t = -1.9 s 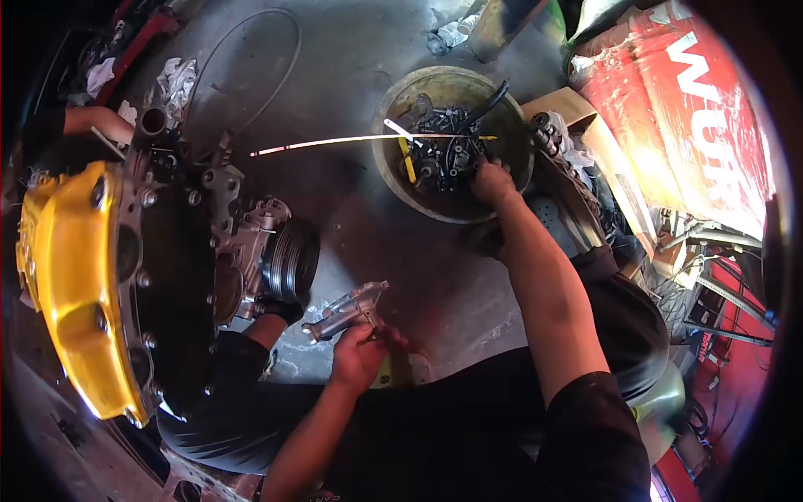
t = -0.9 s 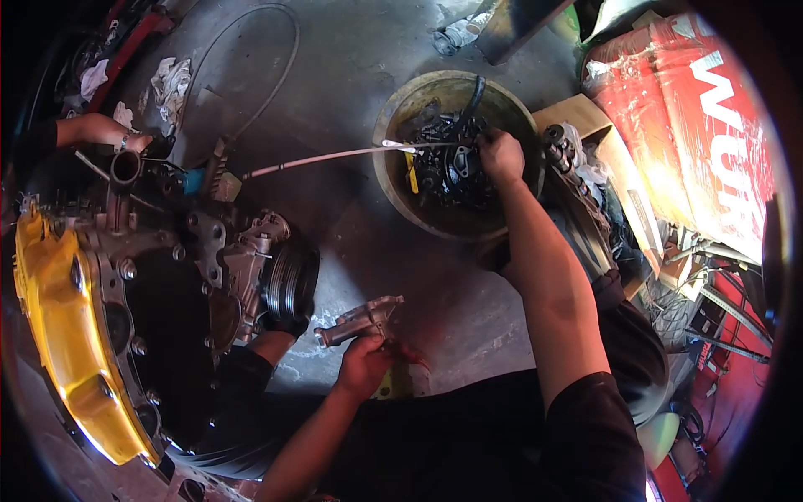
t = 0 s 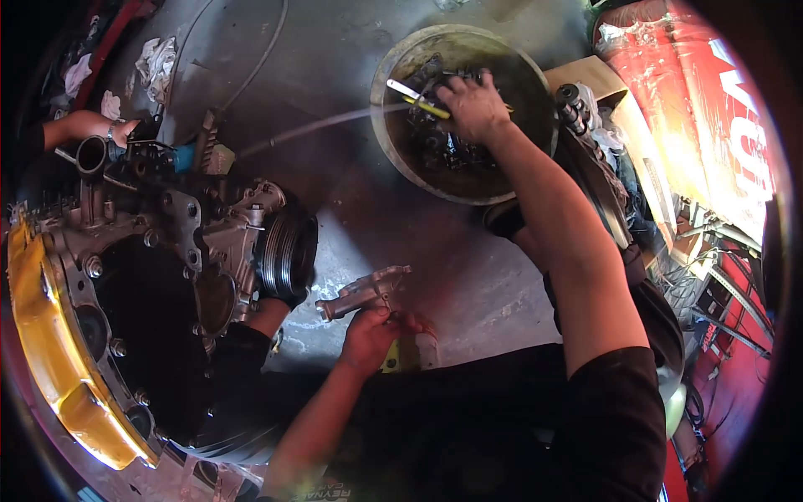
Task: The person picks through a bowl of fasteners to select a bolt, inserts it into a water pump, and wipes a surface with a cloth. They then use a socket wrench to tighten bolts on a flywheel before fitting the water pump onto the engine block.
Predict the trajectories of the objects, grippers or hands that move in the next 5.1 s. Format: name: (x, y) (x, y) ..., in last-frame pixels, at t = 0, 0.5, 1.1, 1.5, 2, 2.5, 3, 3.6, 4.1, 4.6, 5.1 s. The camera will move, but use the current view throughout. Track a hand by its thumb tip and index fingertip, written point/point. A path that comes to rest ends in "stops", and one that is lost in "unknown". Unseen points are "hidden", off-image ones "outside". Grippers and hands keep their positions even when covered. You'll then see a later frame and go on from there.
silver metal water pump: (365, 291) (377, 291) (385, 292) (381, 295) (371, 284) (371, 286) (376, 286) (375, 294) (375, 287) (373, 289) (363, 288)
long dipstick with yellow handle: (364, 114) (357, 60) stops
yellow utility knife: (428, 107) (426, 89) stops
black rubber hose: (502, 65) (526, 84) (517, 60) (481, 29) (457, 39) (433, 51) stops
left hand: (378, 312)/(399, 309) (398, 311)/(406, 292) (404, 317)/(409, 300) (400, 317)/(405, 300) (387, 305)/(405, 297) (387, 305)/(404, 299) (392, 307)/(409, 301) (391, 316)/(408, 311) (391, 307)/(405, 304) (389, 310)/(406, 304) (375, 308)/(402, 304)
right hand: (447, 118)/(444, 86) (432, 146)/(434, 137) (469, 151)/(459, 143) (482, 135)/(469, 128) (506, 133)/(511, 131) (453, 163)/(445, 147) (425, 158)/(439, 153) (499, 147)/(498, 148) (496, 143)/(500, 140) (481, 142)/(483, 140) (483, 144)/(481, 146)

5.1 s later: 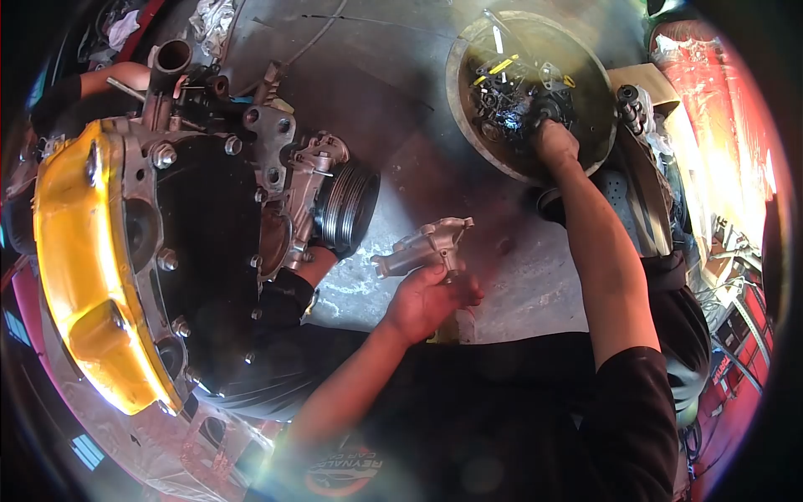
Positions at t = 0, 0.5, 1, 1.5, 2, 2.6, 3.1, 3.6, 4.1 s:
silver metal water pump: (425, 247) (427, 249) (426, 251) (394, 279) (390, 283) (396, 281) (399, 277) (389, 281) (392, 282)
small metal bolt: hidden hidden (548, 136) (450, 286) (414, 289) (423, 288) (513, 256) (407, 286) (406, 296)
left hand: (436, 269)/(462, 268) (440, 270)/(461, 268) (444, 273)/(462, 268) (420, 297)/(437, 287) (417, 299)/(423, 274) (427, 300)/(429, 275) (428, 297)/(431, 285) (414, 296)/(420, 268) (417, 297)/(422, 266)
right hand: (545, 130)/(541, 133) (556, 136)/(553, 137) (552, 135)/(552, 135) (458, 290)/(462, 283) (417, 295)/(423, 288) (423, 290)/(431, 286) (523, 251)/(521, 252) (413, 297)/(418, 283) (407, 307)/(413, 289)

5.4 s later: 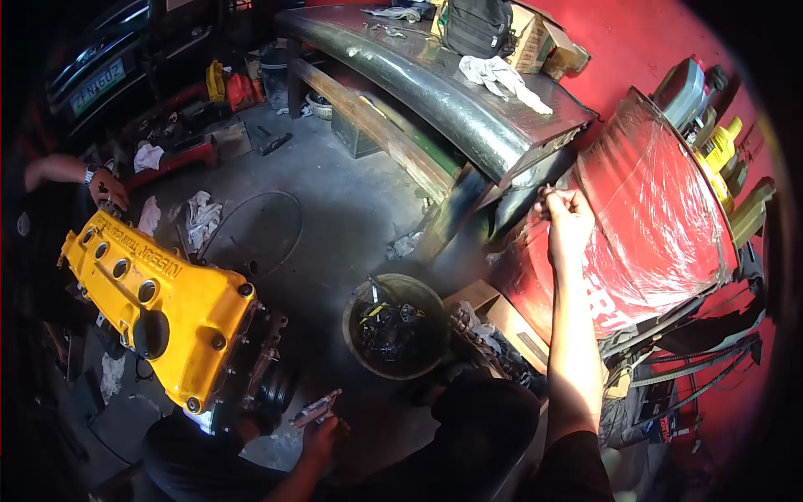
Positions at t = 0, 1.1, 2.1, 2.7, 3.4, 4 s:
silver metal water pump: (317, 408) (331, 411) (340, 407) (339, 409) (343, 413) (338, 408)
white cloth rag: (502, 78) (470, 67) hidden hidden (481, 80) (479, 75)
left hand: (333, 420)/(334, 418) (343, 417)/(343, 417) (350, 425)/(346, 407) (348, 422)/(343, 402) (341, 427)/(341, 412) (350, 422)/(350, 411)
right hand: (549, 189)/(552, 197) (476, 84)/(492, 69) (473, 141)/(490, 149) (479, 189)/(493, 191) (508, 108)/(502, 108) (498, 96)/(502, 94)

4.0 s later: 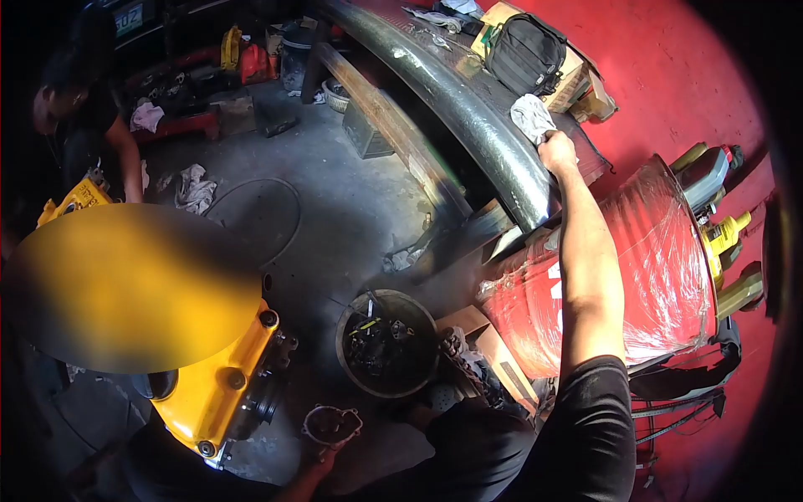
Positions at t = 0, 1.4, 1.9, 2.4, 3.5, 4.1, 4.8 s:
silver metal water pump: (331, 425) (324, 423) (327, 424) (328, 431) (344, 444) (299, 445) (302, 438)
small metal bolt: hidden hidden hidden (472, 327) (372, 454) (327, 453) (323, 438)
white cloth rag: (532, 117) (543, 126) (535, 125) (548, 181) hidden hidden hidden
left hand: (344, 441)/(343, 429) (339, 440)/(334, 427) (341, 439)/(339, 426) (348, 445)/(346, 431) (367, 463)/(358, 445) (318, 452)/(324, 442) (324, 447)/(323, 433)
right hand: (542, 141)/(543, 138) (567, 142)/(561, 124) (553, 143)/(556, 140) (491, 328)/(484, 328) (379, 458)/(373, 456) (331, 457)/(336, 452) (322, 443)/(330, 439)

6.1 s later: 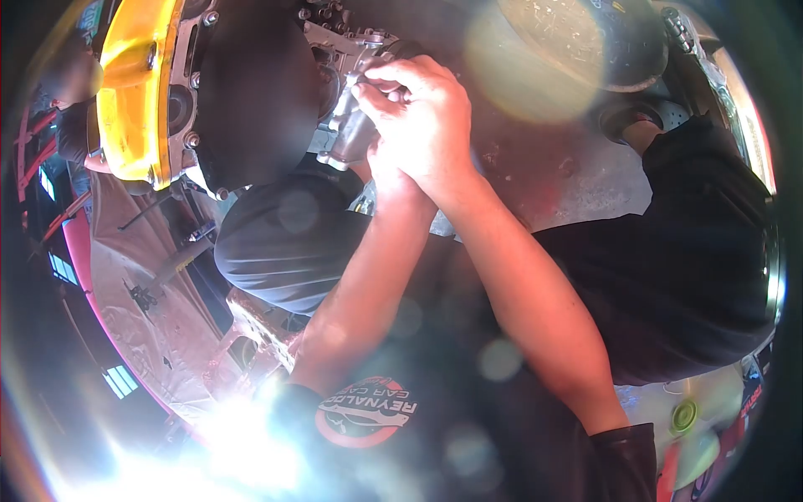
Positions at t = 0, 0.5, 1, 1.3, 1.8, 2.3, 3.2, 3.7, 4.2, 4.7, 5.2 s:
silver metal water pump: (353, 123) (352, 108) (344, 112) (339, 108) (338, 101) (333, 97) (329, 99) (326, 97) (327, 98) (326, 98) (329, 104)
small metal bolt: (358, 82) (435, 48) (382, 65) (371, 65) (370, 53) (356, 50) (349, 53) stops
left hand: (401, 103)/(418, 86) (379, 93)/(409, 79) (371, 103)/(394, 86) (363, 96)/(387, 77) (360, 88)/(380, 70) (357, 83)/(374, 68) (353, 86)/(367, 81) (357, 76)/(366, 75) (357, 77)/(366, 78) (354, 79)/(369, 78) (360, 85)/(369, 84)
right hand: (361, 95)/(372, 81) (437, 59)/(444, 60) (394, 72)/(400, 67) (382, 71)/(387, 62) (376, 62)/(381, 52) (360, 56)/(366, 50) (350, 56)/(357, 56) (349, 54)/(352, 56) (348, 48)/(353, 63) (351, 50)/(354, 58) (352, 53)/(358, 66)

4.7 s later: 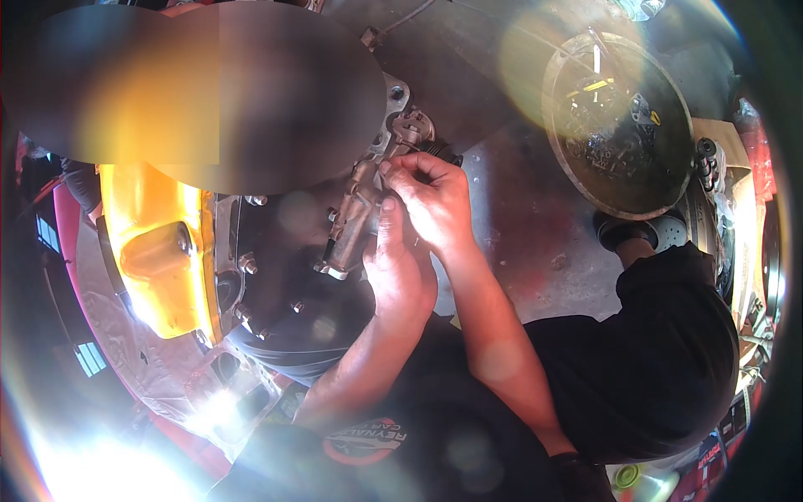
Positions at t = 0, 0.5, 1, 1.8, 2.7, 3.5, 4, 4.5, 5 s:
silver metal water pump: (355, 213) (357, 221) (431, 233) (455, 255) (443, 260) (499, 227) (523, 205) (520, 199) (511, 192)
left hand: (387, 206)/(399, 192) (392, 214)/(397, 198) (468, 250)/(474, 232) (472, 281)/(480, 270) (462, 283)/(469, 273) (514, 249)/(523, 245) (526, 227)/(519, 203) (517, 220)/(514, 206) (515, 228)/(498, 206)
right hand: (387, 166)/(388, 170) (389, 169)/(390, 180) (490, 195)/(487, 213) (127, 223)/(87, 158) (101, 224)/(79, 179) (529, 240)/(533, 233) (532, 228)/(529, 218) (504, 236)/(517, 212) (501, 251)/(504, 234)

